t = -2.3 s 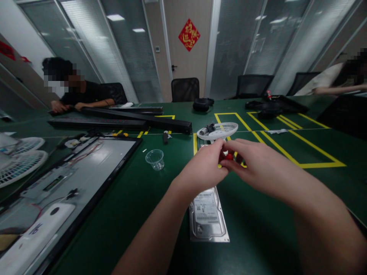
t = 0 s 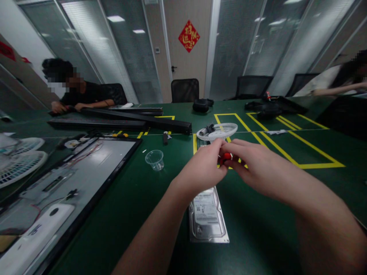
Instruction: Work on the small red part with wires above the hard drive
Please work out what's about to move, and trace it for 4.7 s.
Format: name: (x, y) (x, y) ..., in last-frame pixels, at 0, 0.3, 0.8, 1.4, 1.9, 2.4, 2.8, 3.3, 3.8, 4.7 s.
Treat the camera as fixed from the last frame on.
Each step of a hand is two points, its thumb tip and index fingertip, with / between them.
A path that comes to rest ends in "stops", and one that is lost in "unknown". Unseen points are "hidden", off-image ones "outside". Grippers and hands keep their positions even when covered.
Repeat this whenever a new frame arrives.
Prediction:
right hand: (230, 159)/(218, 159) (222, 160)/(223, 158) (226, 161)/(219, 158) (232, 160)/(220, 163) (231, 161)/(221, 164) (229, 161)/(220, 162) (233, 161)/(220, 163) (228, 159)/(220, 161) stops

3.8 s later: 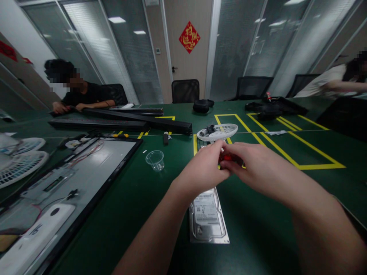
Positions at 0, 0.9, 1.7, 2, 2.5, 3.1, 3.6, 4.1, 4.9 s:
right hand: (226, 160)/(221, 159) (226, 161)/(222, 160) (233, 162)/(219, 160) (225, 162)/(221, 158) (228, 162)/(219, 159) (230, 160)/(219, 161) (225, 160)/(221, 160) stops

